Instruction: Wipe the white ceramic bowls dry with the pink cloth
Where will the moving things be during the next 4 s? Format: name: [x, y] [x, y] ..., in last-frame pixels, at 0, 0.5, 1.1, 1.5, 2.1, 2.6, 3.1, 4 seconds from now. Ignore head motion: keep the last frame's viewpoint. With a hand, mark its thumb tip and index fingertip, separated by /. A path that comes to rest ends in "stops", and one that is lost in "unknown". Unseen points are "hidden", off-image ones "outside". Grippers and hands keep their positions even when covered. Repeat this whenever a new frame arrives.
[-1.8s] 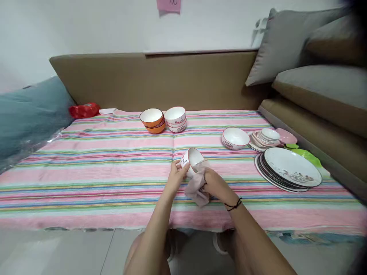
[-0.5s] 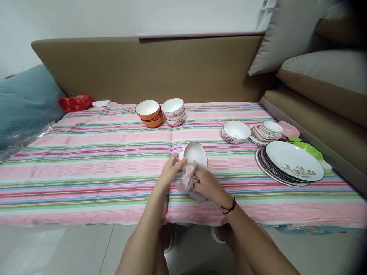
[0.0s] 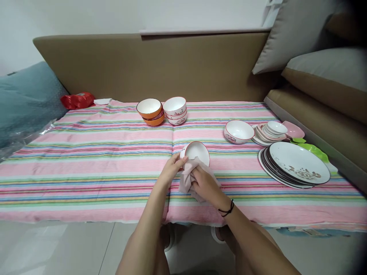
left hand: [190, 156]/[190, 157] [190, 154]/[189, 160] [189, 151]/[191, 156] [189, 151]/[190, 157] [187, 150]/[185, 153] [190, 151]/[180, 147] [189, 151]/[180, 150] [195, 154]/[188, 152]
right hand: [193, 178]/[185, 174] [195, 178]/[191, 178] [196, 173]/[190, 171] [198, 173]/[190, 170] [196, 172]/[188, 164] [200, 170]/[195, 172] [201, 170]/[197, 172] [198, 170]/[192, 169]

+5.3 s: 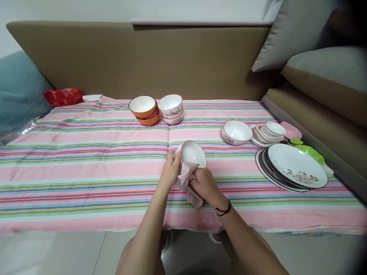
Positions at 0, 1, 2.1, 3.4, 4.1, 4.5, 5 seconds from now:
left hand: [181, 150]/[179, 151] [188, 158]/[184, 157] [189, 159]/[181, 152] [188, 159]/[180, 152] [188, 160]/[183, 153] [190, 158]/[185, 155] [184, 155]/[182, 157]
right hand: [192, 176]/[189, 181] [192, 174]/[194, 180] [193, 173]/[186, 169] [198, 177]/[191, 173] [198, 175]/[188, 169] [199, 172]/[196, 174] [196, 177]/[187, 171]

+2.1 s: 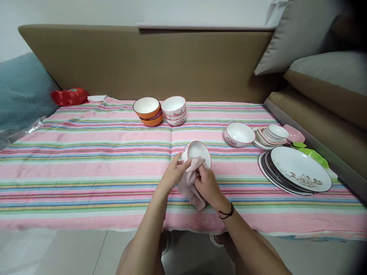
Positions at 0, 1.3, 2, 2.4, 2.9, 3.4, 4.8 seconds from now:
left hand: [192, 160]/[184, 152] [191, 160]/[183, 153] [191, 161]/[185, 153] [194, 159]/[188, 155] [187, 156]/[185, 158] [193, 155]/[192, 158] [195, 166]/[193, 156]
right hand: [195, 173]/[189, 169] [201, 178]/[193, 174] [200, 176]/[190, 170] [201, 173]/[198, 175] [199, 178]/[190, 171] [199, 178]/[193, 178] [192, 178]/[184, 170]

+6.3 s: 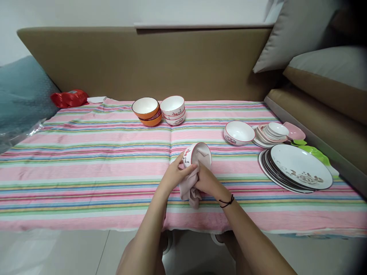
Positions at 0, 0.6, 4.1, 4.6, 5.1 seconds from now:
white ceramic bowl with red pattern: [197, 156] [198, 158] [198, 173] [198, 176] [193, 178]
pink cloth: [191, 182] [192, 182] hidden [207, 183] [192, 185]
left hand: [197, 165]/[191, 153] [198, 171]/[193, 153] [188, 160]/[188, 179] [183, 160]/[188, 177] [182, 160]/[192, 171]

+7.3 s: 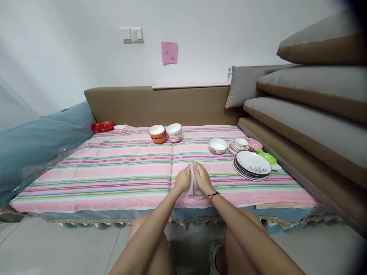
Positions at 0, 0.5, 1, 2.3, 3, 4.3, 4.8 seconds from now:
left hand: [190, 167]/[193, 175] [192, 165]/[193, 177] [184, 162]/[187, 170] [189, 163]/[188, 173] [188, 161]/[189, 169] [188, 161]/[189, 168] [186, 161]/[187, 166]
right hand: [195, 167]/[191, 164] [197, 161]/[193, 166] [187, 167]/[188, 161] [191, 165]/[188, 163] [194, 162]/[190, 161] [193, 163]/[192, 161] [187, 168]/[186, 161]

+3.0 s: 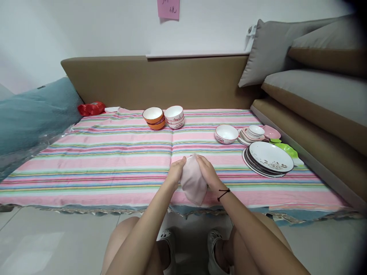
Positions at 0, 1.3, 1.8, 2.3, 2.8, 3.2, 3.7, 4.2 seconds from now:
white ceramic bowl with red pattern: [192, 171] [191, 171] [190, 171] [189, 172] [191, 165] [187, 164] [188, 159] [186, 158]
pink cloth: [194, 180] [194, 179] [191, 180] [192, 181] [194, 175] [189, 173] [197, 173] [194, 176]
left hand: [190, 156]/[190, 164] [189, 155]/[190, 163] [187, 154]/[188, 161] [187, 155]/[188, 161] [185, 152]/[184, 161] [186, 153]/[187, 156] [176, 147]/[181, 151] [173, 147]/[177, 153]
right hand: [197, 156]/[192, 153] [195, 157]/[194, 153] [188, 163]/[187, 153] [186, 166]/[184, 156] [200, 150]/[193, 152] [187, 160]/[184, 149] [203, 147]/[195, 146] [196, 156]/[194, 141]

